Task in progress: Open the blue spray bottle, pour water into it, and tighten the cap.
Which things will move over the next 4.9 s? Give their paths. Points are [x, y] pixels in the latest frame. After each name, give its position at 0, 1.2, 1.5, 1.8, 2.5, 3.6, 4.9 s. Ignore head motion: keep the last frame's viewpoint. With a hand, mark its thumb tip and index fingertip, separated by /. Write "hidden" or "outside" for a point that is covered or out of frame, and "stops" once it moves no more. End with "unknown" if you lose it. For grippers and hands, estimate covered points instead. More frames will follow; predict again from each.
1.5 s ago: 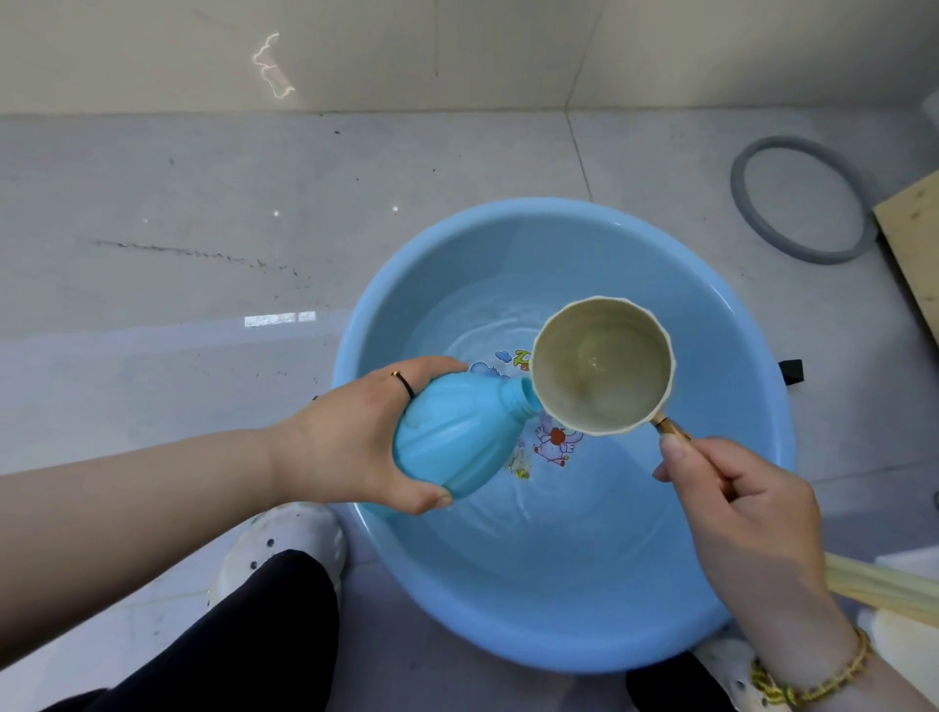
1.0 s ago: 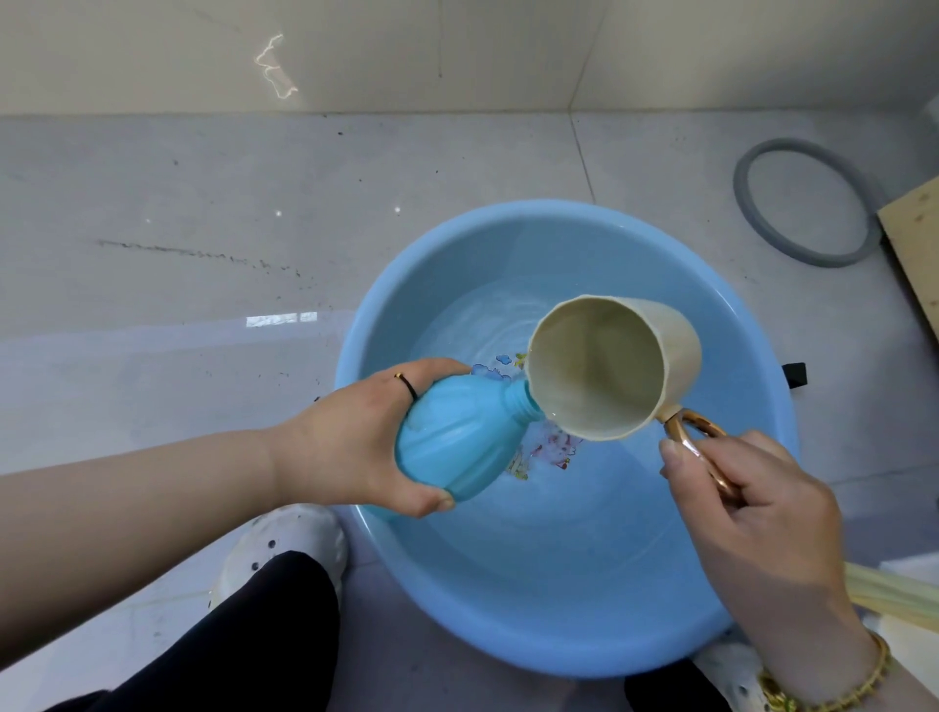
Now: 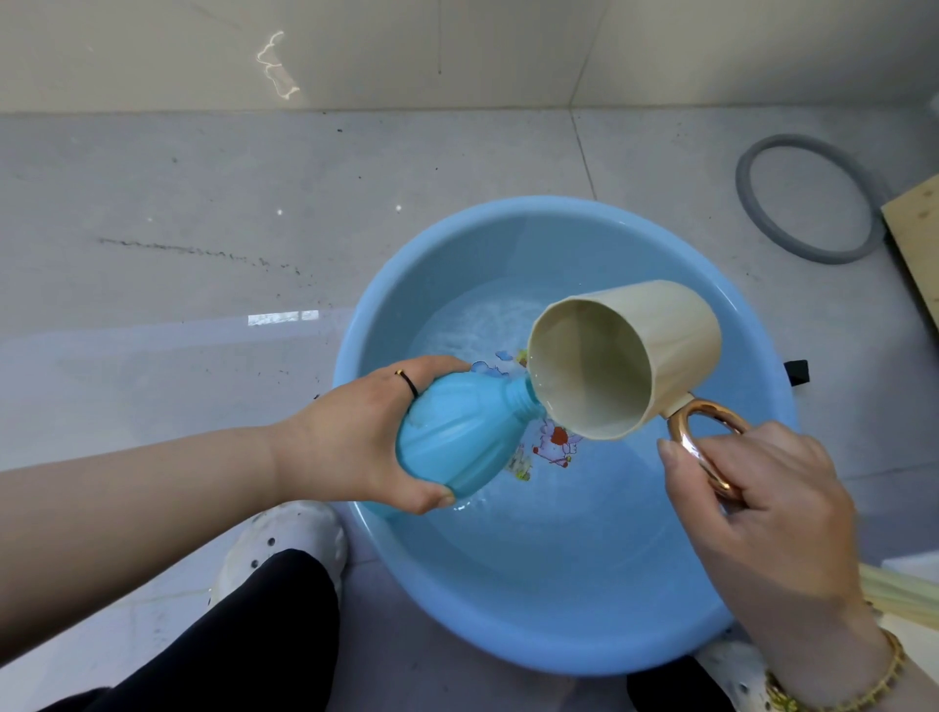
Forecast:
cream mug with copper ring handle: [624, 358] [624, 345] [624, 343] [624, 340] [637, 324] [648, 301] [636, 425]
right hand: [673, 431]/[701, 498] [667, 427]/[691, 488] [665, 423]/[693, 490] [668, 415]/[691, 491] [676, 410]/[697, 480] [671, 403]/[696, 453] [655, 439]/[661, 477]

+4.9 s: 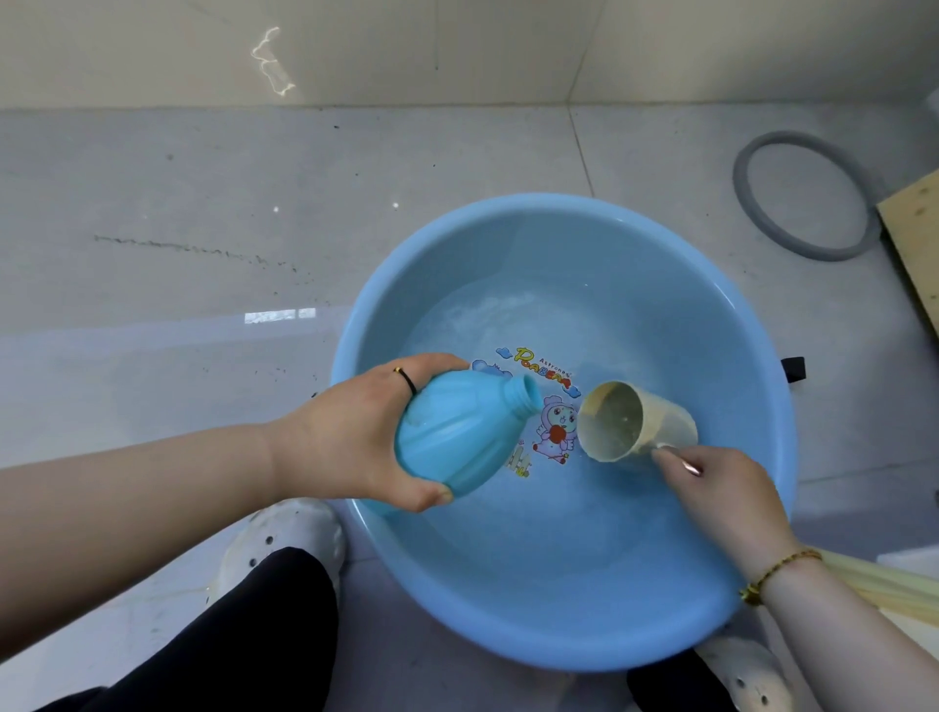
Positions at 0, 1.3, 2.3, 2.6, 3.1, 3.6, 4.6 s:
cream mug with copper ring handle: [634, 423] [617, 346] [619, 337] [619, 337] [621, 335] [621, 328] [619, 304]
left hand: [447, 507]/[486, 384] [448, 508]/[488, 380] [449, 507]/[488, 379] [448, 505]/[490, 380] [448, 508]/[487, 381] [443, 506]/[481, 385] [431, 508]/[462, 376]
right hand: [652, 437]/[658, 474] [674, 412]/[695, 466] [675, 407]/[696, 470] [674, 407]/[695, 470] [676, 405]/[697, 468] [681, 402]/[697, 469] [663, 395]/[692, 453]

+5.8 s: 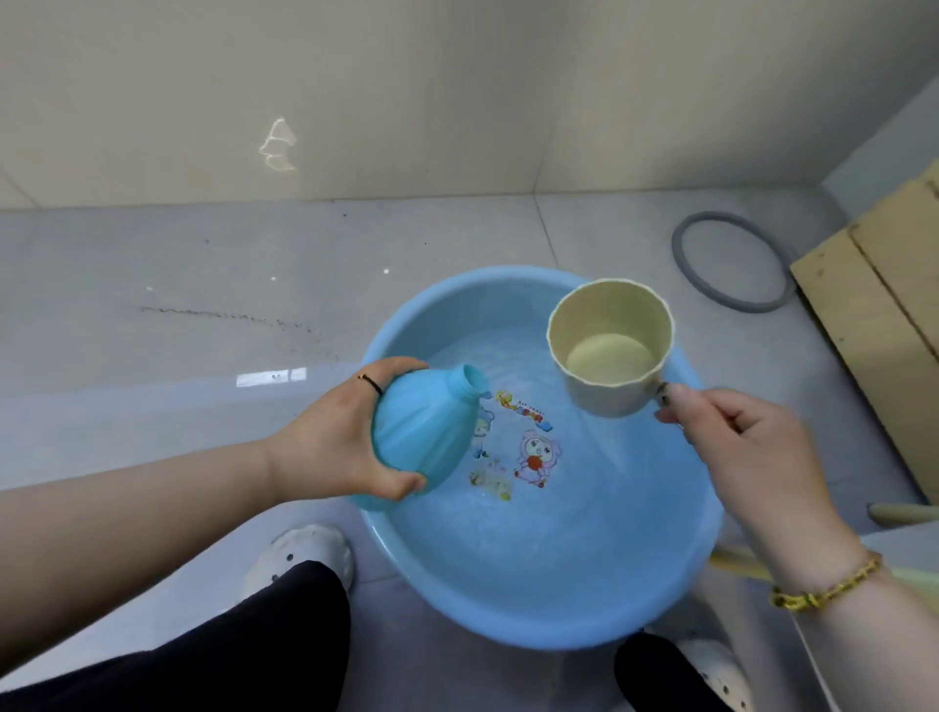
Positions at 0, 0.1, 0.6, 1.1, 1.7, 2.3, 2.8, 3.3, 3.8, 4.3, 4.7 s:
blue spray bottle body: [424, 427] [433, 397] [888, 225] outside hidden hidden hidden hidden hidden hidden hidden
cream mug with copper ring handle: [610, 346] [657, 321] hidden hidden outside stops
left hand: [424, 485]/[439, 370] [438, 459]/[444, 330] outside outside unknown
right hand: [662, 378]/[655, 421] [719, 354]/[705, 403] unknown

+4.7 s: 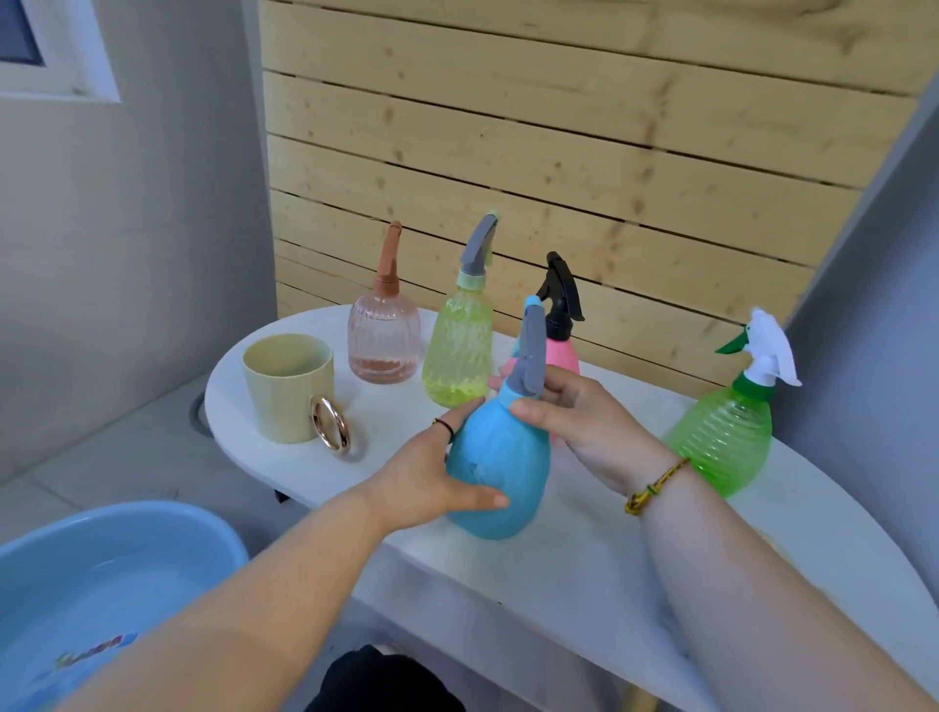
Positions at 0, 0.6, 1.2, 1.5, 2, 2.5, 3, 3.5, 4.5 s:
blue spray bottle body: [500, 465] [521, 467] [517, 466] [516, 467] [516, 472] [514, 471] [521, 474] [526, 477] [633, 446]
gray and blue spray head: [528, 352] [560, 357] [564, 354] [567, 355] [574, 364] [579, 366] [586, 369] [588, 375] [680, 301]
left hand: [516, 504]/[491, 397] [519, 497]/[496, 410] [542, 499]/[501, 412] [537, 508]/[503, 412] [530, 513]/[512, 421] [527, 512]/[513, 423] [521, 508]/[519, 416] [530, 520]/[514, 407] [498, 481]/[494, 442]
right hand: [500, 404]/[497, 373] [511, 397]/[524, 385] [510, 398]/[515, 381] [515, 405]/[529, 388] [512, 410]/[539, 379] [508, 406]/[515, 395] [527, 403]/[522, 387] [519, 441]/[507, 392] [618, 346]/[646, 353]

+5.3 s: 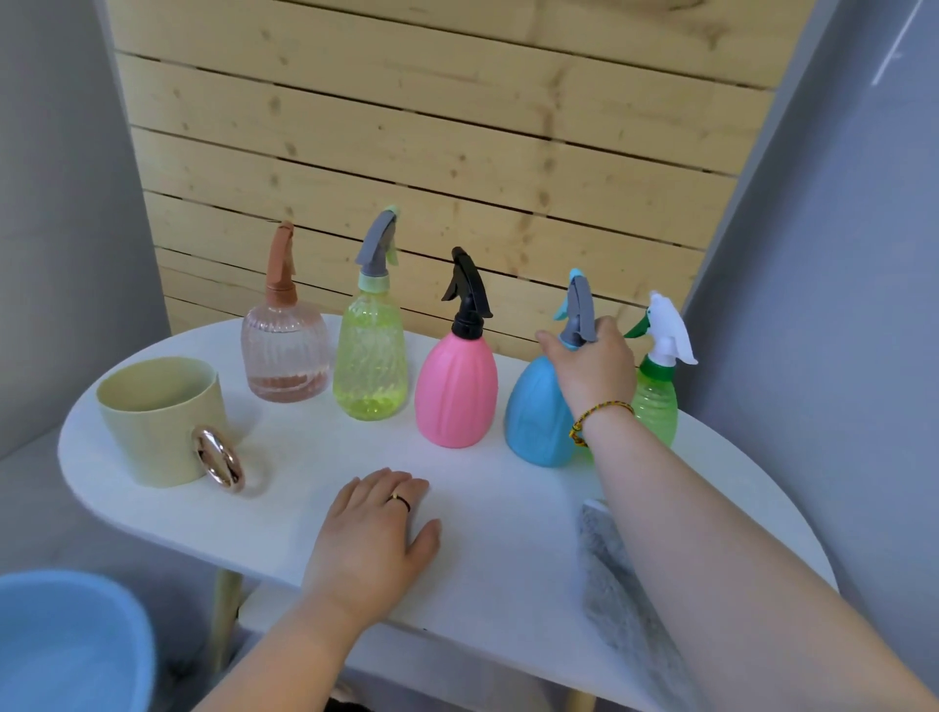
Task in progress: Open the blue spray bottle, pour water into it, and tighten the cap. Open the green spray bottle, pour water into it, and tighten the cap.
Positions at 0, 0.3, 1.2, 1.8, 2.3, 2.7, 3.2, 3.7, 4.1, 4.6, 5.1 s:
blue spray bottle body: [541, 411] [588, 398] stops
green ribbed spray bottle body: [654, 411] [654, 411] [642, 401] [518, 486] [481, 491] [460, 485] [444, 490] [390, 471] [367, 497] [217, 520] [24, 580]
white and green spray head: [665, 333] [665, 333] [693, 301] [569, 308] [505, 279] [522, 280] [538, 318] [462, 326] [472, 291] [456, 360] [390, 484]
left hand: [434, 538]/[423, 537] [432, 531]/[431, 467] [441, 524]/[416, 439] [556, 553]/[507, 449] [529, 589]/[477, 446] [500, 565]/[454, 437] [484, 562]/[432, 438] [428, 502]/[364, 406] [390, 571]/[340, 420] [251, 527]/[174, 416] [44, 568]/outside
right hand: [538, 328]/[574, 337] [622, 357]/[625, 380] [661, 319]/[680, 318] [497, 340]/[516, 363] [494, 313]/[511, 336] [449, 338]/[467, 327] [453, 329]/[461, 348] [464, 338]/[441, 355] [441, 335]/[440, 335] [454, 399]/[446, 370] [401, 494]/[407, 486]

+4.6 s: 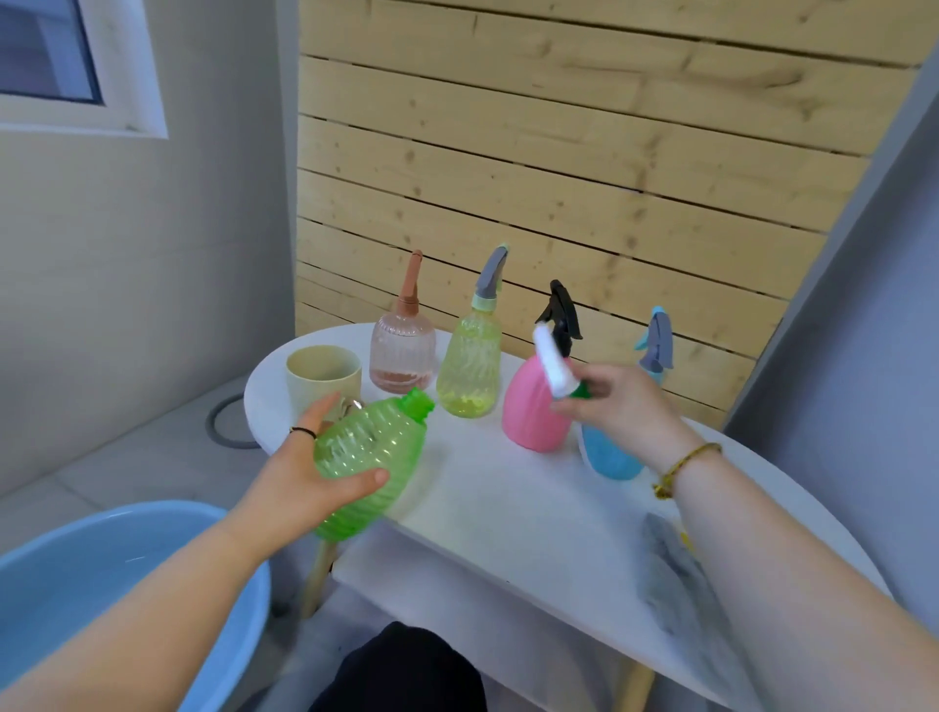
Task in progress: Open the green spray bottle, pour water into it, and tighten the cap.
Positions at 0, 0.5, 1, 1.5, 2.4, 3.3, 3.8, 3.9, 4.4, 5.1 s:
cream mug with copper ring handle: [324, 382] [324, 382] [324, 382] [319, 391] [96, 565] [187, 596] [162, 604] [157, 606] [112, 630] [77, 602]
green ribbed spray bottle body: [368, 462] [256, 475] [181, 482] [7, 538] outside outside outside stops
white and green spray head: [558, 366] [486, 463] [483, 459] [481, 456] hidden hidden hidden hidden hidden hidden
left hand: [398, 467]/[351, 383] [290, 461]/[236, 407] [212, 466]/[134, 407] [20, 546]/outside outside outside outside outside outside outside
right hand: [548, 398]/[543, 375] [490, 476]/[494, 471] [412, 411]/[421, 400] [341, 397]/[340, 419] [129, 549]/[130, 566] [187, 625]/[198, 623] [172, 634]/[179, 634] [168, 634]/[174, 632] [150, 617]/[153, 637] [127, 600]/[146, 612]

